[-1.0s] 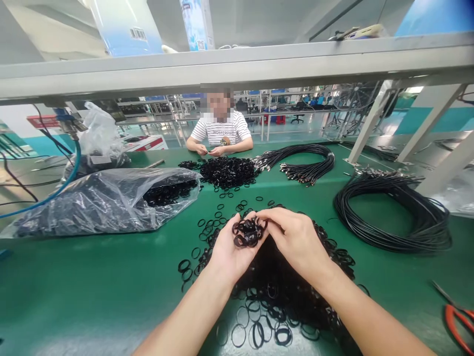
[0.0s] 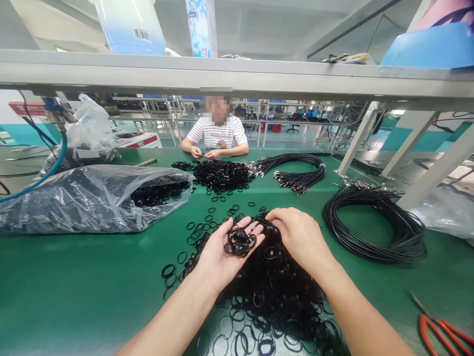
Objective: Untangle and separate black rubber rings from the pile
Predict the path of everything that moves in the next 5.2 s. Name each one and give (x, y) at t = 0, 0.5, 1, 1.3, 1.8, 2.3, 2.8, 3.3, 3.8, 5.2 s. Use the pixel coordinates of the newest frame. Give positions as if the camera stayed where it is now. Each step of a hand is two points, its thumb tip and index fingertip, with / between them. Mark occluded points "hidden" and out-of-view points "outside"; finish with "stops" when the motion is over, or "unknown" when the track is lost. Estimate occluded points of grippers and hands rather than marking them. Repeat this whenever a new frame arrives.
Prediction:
bunch of black rubber rings: (239, 241) (234, 239) (242, 240) (235, 237) (226, 236) (240, 236) (229, 238) (232, 231) (239, 236) (236, 234)
left hand: (236, 220)/(248, 217) (233, 220)/(248, 215) (236, 222)/(244, 223) (236, 222)/(244, 221) (237, 213)/(242, 217) (258, 221)/(253, 221) (241, 205)/(235, 224) (252, 218)/(249, 213) (258, 231)/(262, 233) (252, 234)/(250, 242)
right hand: (278, 219)/(267, 220) (249, 245)/(242, 240) (264, 234)/(242, 227) (239, 244)/(240, 249) (262, 221)/(262, 227) (261, 225)/(259, 228) (265, 220)/(267, 223) (265, 219)/(264, 223) (262, 224)/(264, 229) (264, 230)/(253, 223)

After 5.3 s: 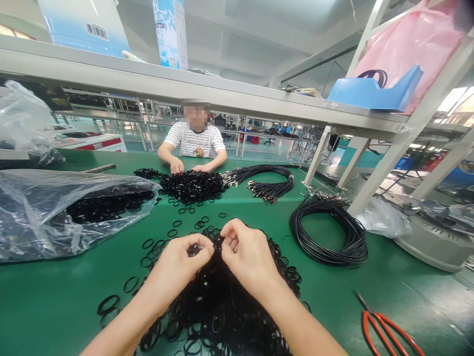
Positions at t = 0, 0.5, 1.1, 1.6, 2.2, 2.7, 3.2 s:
bunch of black rubber rings: (193, 252) (195, 253) (192, 267) (195, 270) (199, 264) (194, 265) (199, 267)
left hand: (215, 250)/(213, 258) (221, 246)/(216, 257) (211, 229)/(212, 261) (213, 230)/(225, 253) (215, 233)/(222, 261) (217, 236)/(211, 254) (222, 241)/(221, 251)
right hand: (232, 244)/(222, 238) (246, 239)/(238, 241) (226, 251)/(224, 259) (235, 240)/(224, 244) (228, 243)/(219, 245) (245, 236)/(230, 239) (240, 241)/(229, 241)

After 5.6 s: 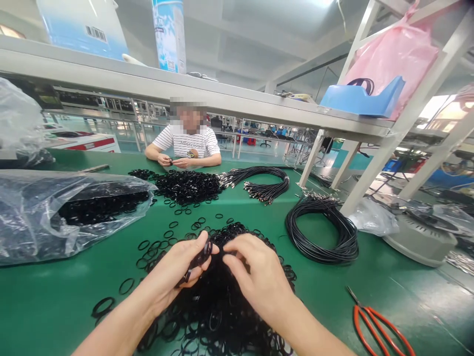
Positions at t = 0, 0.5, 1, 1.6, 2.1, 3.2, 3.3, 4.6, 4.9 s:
left hand: (214, 233)/(216, 255) (217, 239)/(219, 247) (217, 235)/(218, 246) (216, 233)/(219, 239) (219, 236)/(223, 245) (216, 236)/(211, 259) (223, 243)/(215, 262) (218, 239)/(210, 256) (216, 238)/(211, 254)
right hand: (228, 260)/(222, 260) (240, 241)/(230, 237) (228, 249)/(221, 248) (233, 242)/(227, 239) (226, 250)/(218, 249) (233, 249)/(227, 240) (233, 249)/(227, 238) (250, 231)/(251, 239) (230, 244)/(233, 256)

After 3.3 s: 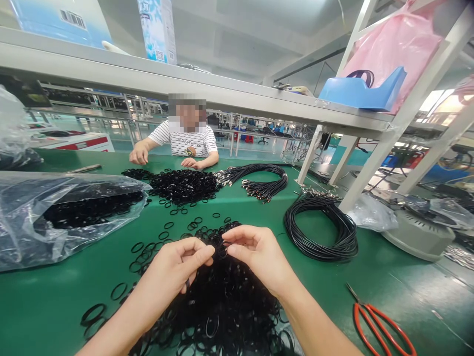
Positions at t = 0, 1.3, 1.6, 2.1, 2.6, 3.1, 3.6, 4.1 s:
bunch of black rubber rings: (190, 269) (193, 271) (191, 266) (190, 256) (194, 256) (195, 264) (189, 276) (184, 284)
left hand: (218, 246)/(210, 265) (213, 241)/(205, 259) (210, 240)/(206, 256) (213, 246)/(208, 257) (217, 252)/(213, 256) (220, 253)/(215, 268) (214, 245)/(209, 260) (201, 232)/(218, 241)
right hand: (228, 251)/(222, 240) (246, 231)/(248, 240) (226, 245)/(229, 258) (217, 252)/(216, 256) (219, 251)/(220, 246) (222, 253)/(219, 247) (242, 248)/(235, 248) (221, 254)/(216, 252)

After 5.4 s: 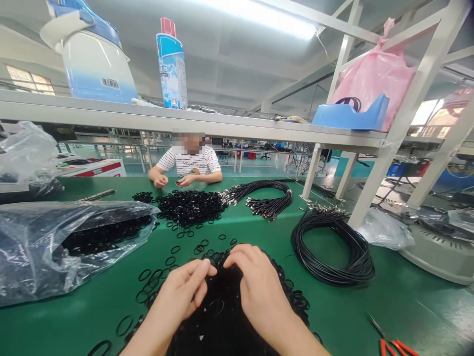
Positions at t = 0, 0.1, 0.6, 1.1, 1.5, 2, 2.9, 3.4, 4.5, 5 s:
bunch of black rubber rings: (187, 292) (186, 290) (149, 280) (138, 275) (133, 274) (137, 275) (168, 276) (199, 268) (201, 270) (189, 265)
left hand: (214, 258)/(213, 277) (212, 257)/(210, 270) (175, 242)/(180, 258) (160, 237)/(169, 251) (158, 237)/(166, 249) (159, 237)/(166, 253) (169, 253)/(184, 246) (207, 263)/(209, 256) (210, 264)/(211, 264) (200, 256)/(201, 259)
right hand: (242, 270)/(225, 267) (230, 244)/(232, 244) (209, 208)/(214, 208) (207, 206)/(212, 206) (203, 200)/(209, 200) (207, 199)/(213, 199) (165, 284)/(157, 282) (209, 271)/(203, 260) (213, 269)/(209, 257) (223, 258)/(221, 250)

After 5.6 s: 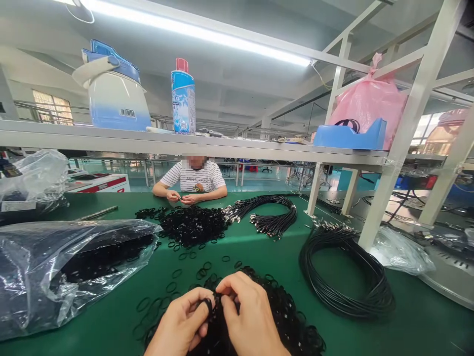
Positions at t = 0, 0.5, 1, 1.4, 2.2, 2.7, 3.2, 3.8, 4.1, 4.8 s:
bunch of black rubber rings: (204, 308) (210, 304) (214, 310) (208, 308) (207, 308) (215, 316) (215, 317) (213, 314) (212, 309) (210, 310)
left hand: (221, 295)/(218, 307) (221, 295)/(223, 302) (224, 297)/(230, 291) (220, 296)/(220, 297) (221, 293)/(219, 302) (230, 299)/(226, 302) (231, 300)/(224, 313) (230, 299)/(222, 315) (228, 302)/(222, 311) (217, 312)/(227, 292)
right hand: (231, 299)/(217, 297) (255, 277)/(242, 283) (227, 310)/(220, 309) (241, 295)/(233, 288) (247, 284)/(238, 280) (239, 290)/(232, 284) (236, 293)/(230, 288) (235, 290)/(231, 286) (247, 287)/(236, 289) (220, 315)/(213, 309)

